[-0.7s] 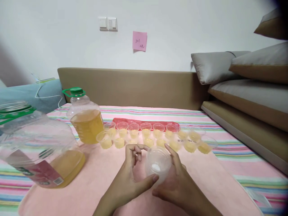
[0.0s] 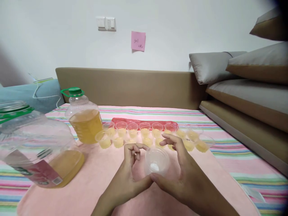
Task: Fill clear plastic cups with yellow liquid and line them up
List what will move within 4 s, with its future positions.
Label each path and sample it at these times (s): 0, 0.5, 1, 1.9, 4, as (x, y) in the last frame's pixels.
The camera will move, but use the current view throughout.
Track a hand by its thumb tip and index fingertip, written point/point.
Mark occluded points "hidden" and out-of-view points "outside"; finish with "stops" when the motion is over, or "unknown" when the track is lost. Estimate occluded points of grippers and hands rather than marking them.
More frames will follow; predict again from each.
stack of clear plastic cups: (157, 164) (157, 164) (155, 167) (154, 165) (260, 135)
empty clear plastic cup: hidden hidden (163, 155) (178, 161) (177, 163)
left hand: (153, 173)/(138, 157) (154, 173)/(139, 158) (155, 173)/(139, 158) (153, 184)/(139, 159) (149, 165)/(148, 181)
right hand: (154, 169)/(164, 137) (159, 169)/(164, 138) (165, 162)/(177, 131) (176, 164)/(186, 144) (240, 135)/outside

